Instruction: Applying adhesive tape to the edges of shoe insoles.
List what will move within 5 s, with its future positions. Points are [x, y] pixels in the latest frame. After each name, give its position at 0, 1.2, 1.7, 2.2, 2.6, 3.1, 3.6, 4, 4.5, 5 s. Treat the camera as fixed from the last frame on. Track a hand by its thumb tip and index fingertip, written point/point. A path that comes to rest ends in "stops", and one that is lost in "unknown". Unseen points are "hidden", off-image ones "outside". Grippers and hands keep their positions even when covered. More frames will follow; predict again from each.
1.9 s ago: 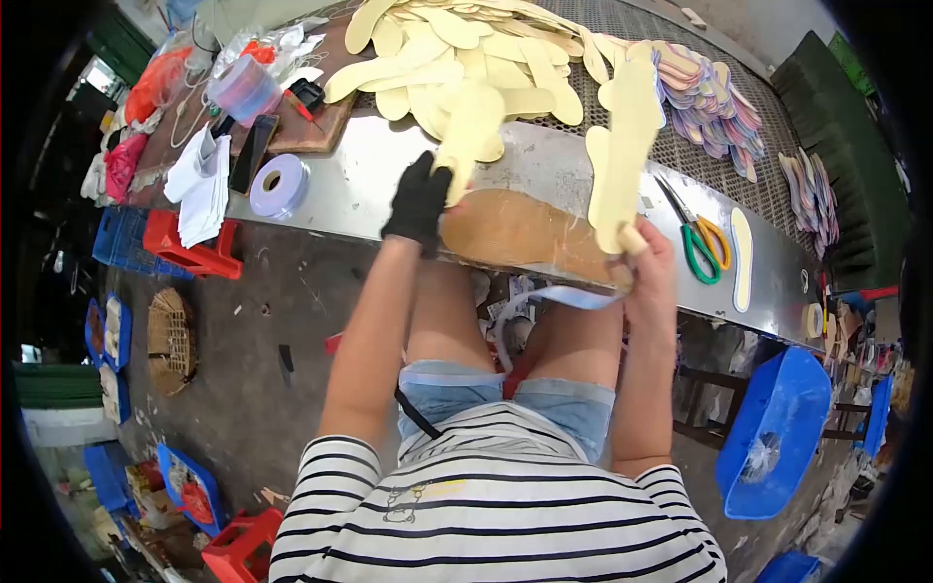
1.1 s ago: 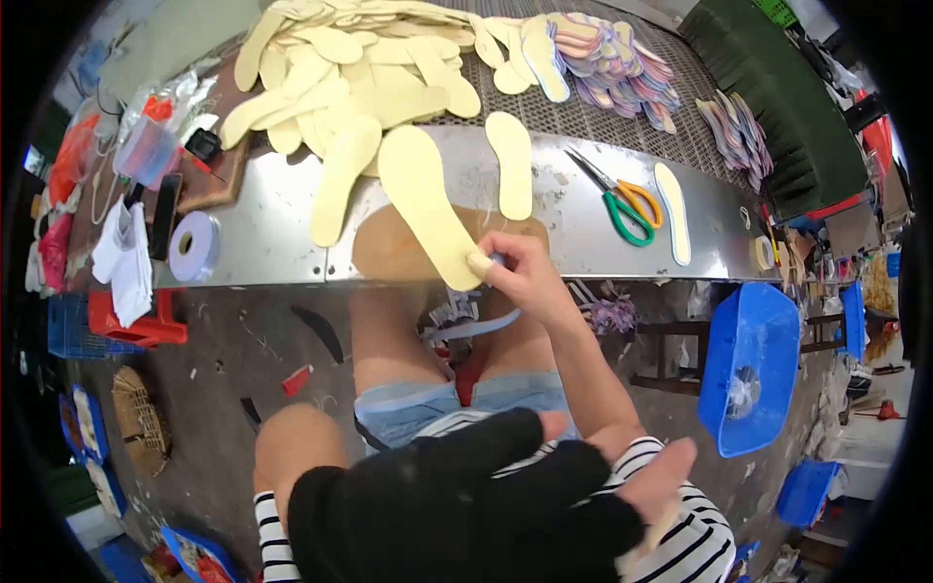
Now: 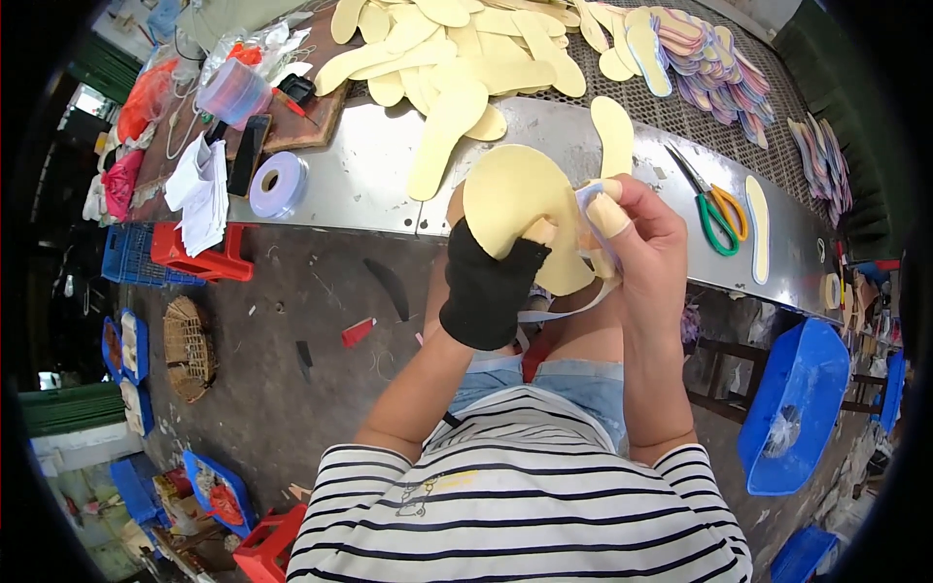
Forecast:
yellow insole: [532, 216] [540, 211] [532, 204] [509, 180] [469, 179] [514, 177] [540, 187] [561, 213] [496, 179] [525, 305]
light purple tape strip: [583, 303] [585, 293] [581, 331] [553, 222] [537, 229] [550, 272] [561, 274] [584, 292] [555, 216] [588, 278]
left hand: [549, 233]/[526, 191] [561, 191]/[563, 154] [553, 168]/[547, 135] [529, 173]/[532, 142] [490, 154]/[497, 134] [555, 201]/[542, 167] [560, 214]/[555, 188] [583, 248]/[580, 220] [514, 189]/[498, 166] [521, 316]/[542, 279]
right hand: [595, 204]/[589, 190] [578, 192]/[578, 190] [569, 233]/[568, 228] [555, 201]/[547, 196] [559, 242]/[552, 239] [552, 261]/[558, 267] [566, 237]/[578, 247] [596, 169]/[585, 186] [556, 247]/[552, 244] [618, 272]/[609, 253]

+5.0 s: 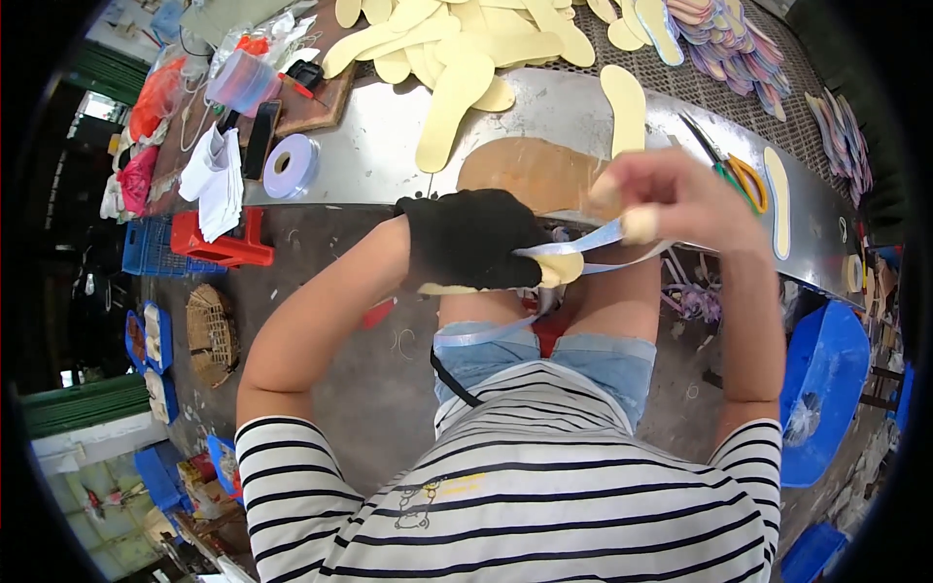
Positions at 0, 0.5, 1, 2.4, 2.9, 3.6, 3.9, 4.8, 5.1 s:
yellow insole: [532, 271] [523, 269] [541, 230] [512, 230] [505, 239] [479, 165] [493, 221] [508, 226] [529, 204]
green and orange scissors: [725, 165] [725, 165] [725, 165] [725, 165] [718, 165] [617, 187] [567, 153] [600, 269] [683, 181]
light purple tape strip: [595, 240] [597, 227] [580, 278] [584, 250] [586, 289] [581, 222] [547, 230] [559, 186] [586, 199]
left hand: [527, 282]/[549, 245] [529, 243]/[544, 236] [557, 207]/[560, 159] [515, 184]/[542, 200] [527, 206]/[534, 197] [495, 130]/[517, 134] [492, 170]/[520, 191] [496, 172]/[520, 179] [535, 174]/[556, 181]
right hand: [624, 232]/[614, 213] [631, 239]/[629, 224] [576, 226]/[578, 220] [594, 201]/[582, 194] [728, 189]/[732, 167] [588, 252]/[592, 205] [565, 214]/[564, 175] [592, 302]/[634, 279] [686, 210]/[701, 200]

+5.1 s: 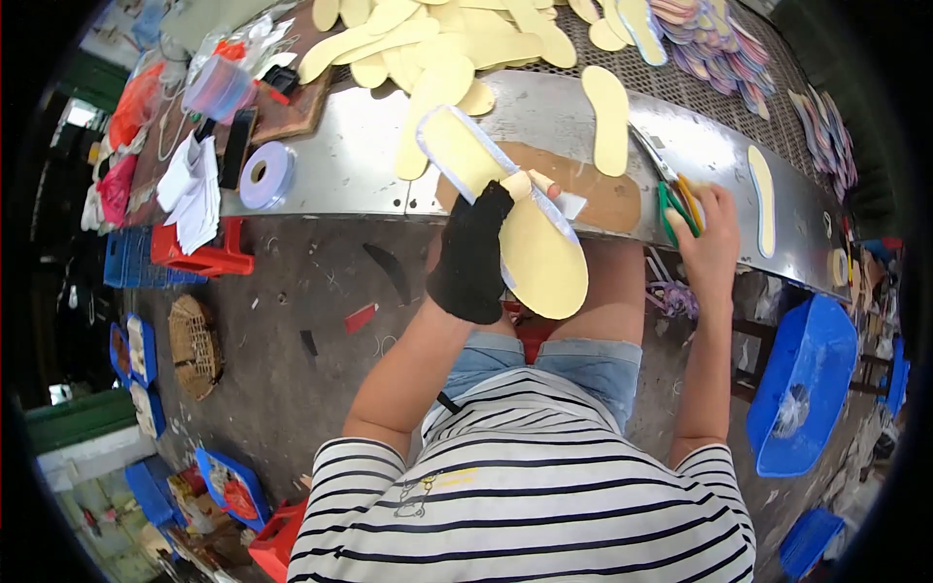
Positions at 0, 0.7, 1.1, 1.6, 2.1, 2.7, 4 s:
yellow insole: [510, 213] [541, 201] [587, 271] [559, 243] [588, 292] [564, 246] [598, 258]
light purple tape strip: [570, 206] hidden hidden [503, 291] [522, 263] hidden hidden
left hand: [516, 181]/[539, 187] [561, 197]/[555, 187] [580, 209]/[590, 205] [575, 144]/[569, 143] [562, 171]/[573, 172] [540, 163]/[552, 164] [585, 245]/[583, 251]
right hand: [673, 212]/[688, 202] [574, 250]/[596, 249] [594, 180]/[607, 196] [576, 231]/[597, 243] [565, 236]/[547, 238] [577, 218]/[577, 237] [634, 193]/[621, 200]

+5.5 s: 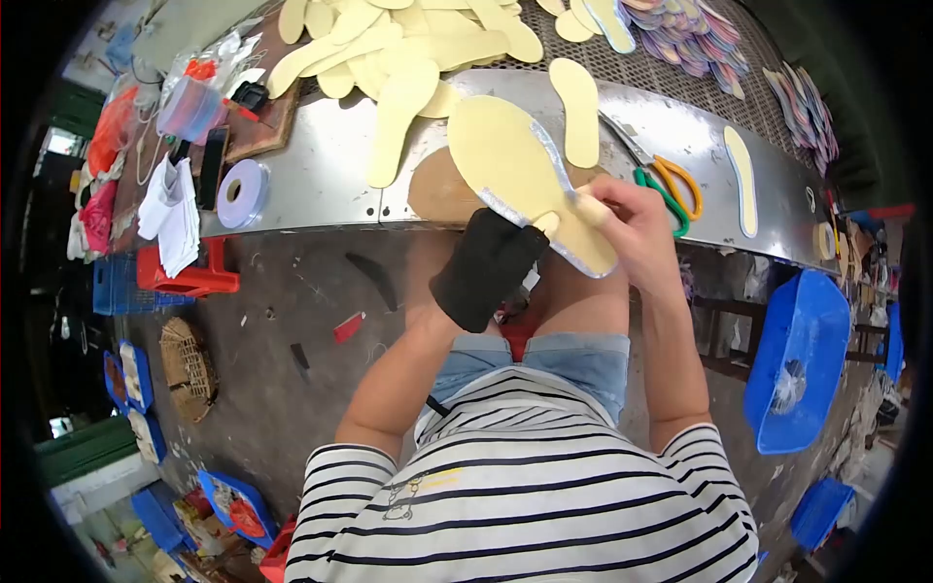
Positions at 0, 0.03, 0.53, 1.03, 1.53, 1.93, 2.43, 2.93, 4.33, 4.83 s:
yellow insole: [531, 185] [530, 183] [670, 146] [743, 168] [776, 175] [738, 169] stops
light purple tape strip: [531, 277] [531, 278] [506, 258] [538, 226] [525, 245] [571, 220] [575, 202] [621, 169] [663, 225] [636, 252]
left hand: [540, 216]/[545, 221] [543, 220]/[548, 226] [508, 191]/[524, 201] [536, 194]/[541, 211] [515, 214]/[525, 229] [546, 181]/[567, 198] [528, 179]/[558, 190] [552, 218]/[535, 194] [633, 189]/[638, 162] [661, 189]/[669, 154]
right hand: [589, 201]/[583, 202] [581, 202]/[577, 206] [690, 176]/[680, 172] [741, 197]/[760, 194] [772, 198]/[787, 195] [696, 207]/[710, 180] [577, 217]/[579, 203] [720, 138]/[711, 131] [740, 184]/[730, 182] [716, 194]/[719, 181]

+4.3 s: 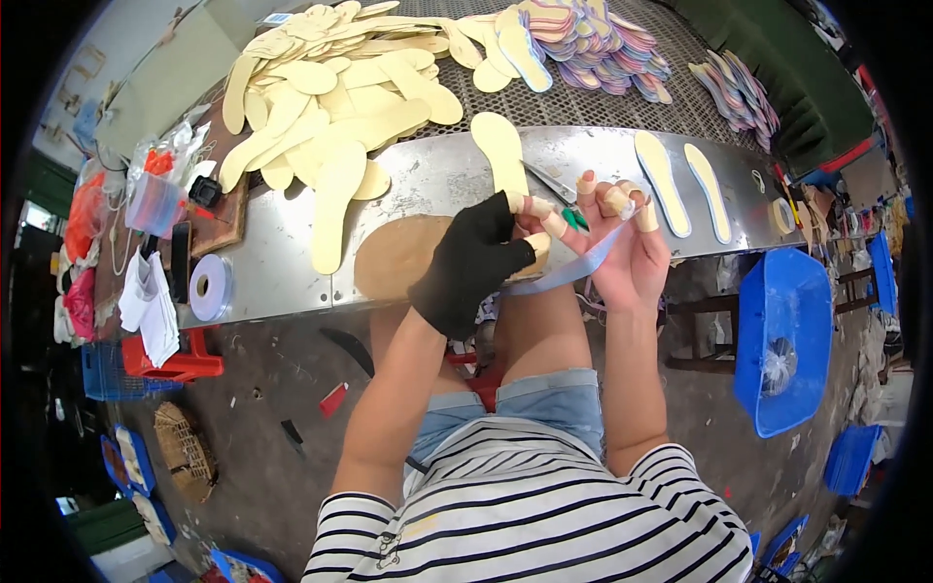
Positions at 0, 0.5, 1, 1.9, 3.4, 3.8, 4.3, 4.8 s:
yellow insole: [501, 156] [501, 156] [501, 156] [499, 162] [423, 265] [421, 264] [416, 256] [378, 249]
light purple tape strip: [576, 268] [551, 302] [575, 303] [550, 300] [483, 341] [485, 329] [482, 315] [430, 247]
left hand: [541, 241]/[544, 212] [559, 239]/[562, 202] [590, 256]/[593, 238] [513, 200]/[483, 182] [436, 276]/[417, 248] [442, 278]/[411, 240] [431, 248]/[416, 214] [372, 203]/[369, 181]
right hand: [648, 204]/[636, 207] [628, 221]/[624, 210] [631, 223]/[626, 215] [631, 235]/[620, 232] [471, 251]/[462, 235] [462, 249]/[454, 228] [441, 251]/[443, 243] [458, 259]/[460, 246]

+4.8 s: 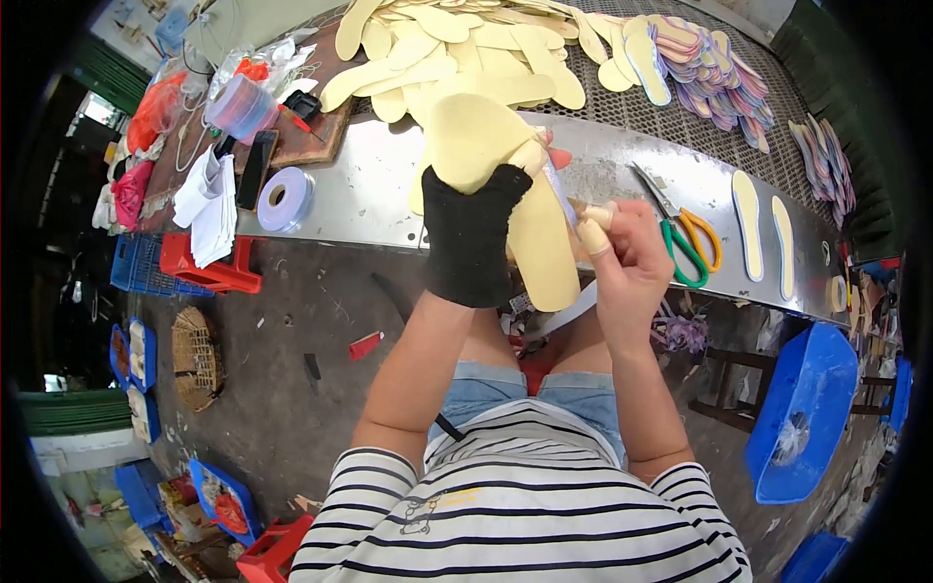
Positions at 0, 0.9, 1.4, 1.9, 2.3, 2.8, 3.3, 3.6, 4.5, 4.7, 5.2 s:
yellow insole: [518, 197] [537, 175] [457, 178] [482, 186] [517, 220] [505, 323] [507, 310] [527, 275] [497, 236] [482, 233] [500, 260]
light purple tape strip: [569, 211] [578, 195] [529, 218] [545, 220] [558, 225] [587, 270] [578, 269] [561, 270] [544, 256] [527, 246] [581, 298]
left hand: [538, 150]/[535, 128] [545, 174]/[543, 143] [484, 159]/[505, 153] [544, 187]/[547, 177] [474, 168]/[425, 116] [529, 328]/[535, 309] [535, 295]/[538, 270] [535, 254]/[538, 227] [515, 232]/[531, 214] [488, 210]/[511, 202] [496, 238]/[519, 242]
right hand: [582, 232]/[586, 221] [571, 218]/[569, 209] [570, 248]/[564, 242] [549, 249]/[551, 256] [588, 247]/[587, 243] [652, 230]/[645, 215] [604, 301]/[608, 286] [565, 288]/[570, 274] [539, 263]/[537, 249] [556, 265]/[556, 252] [603, 237]/[588, 225]

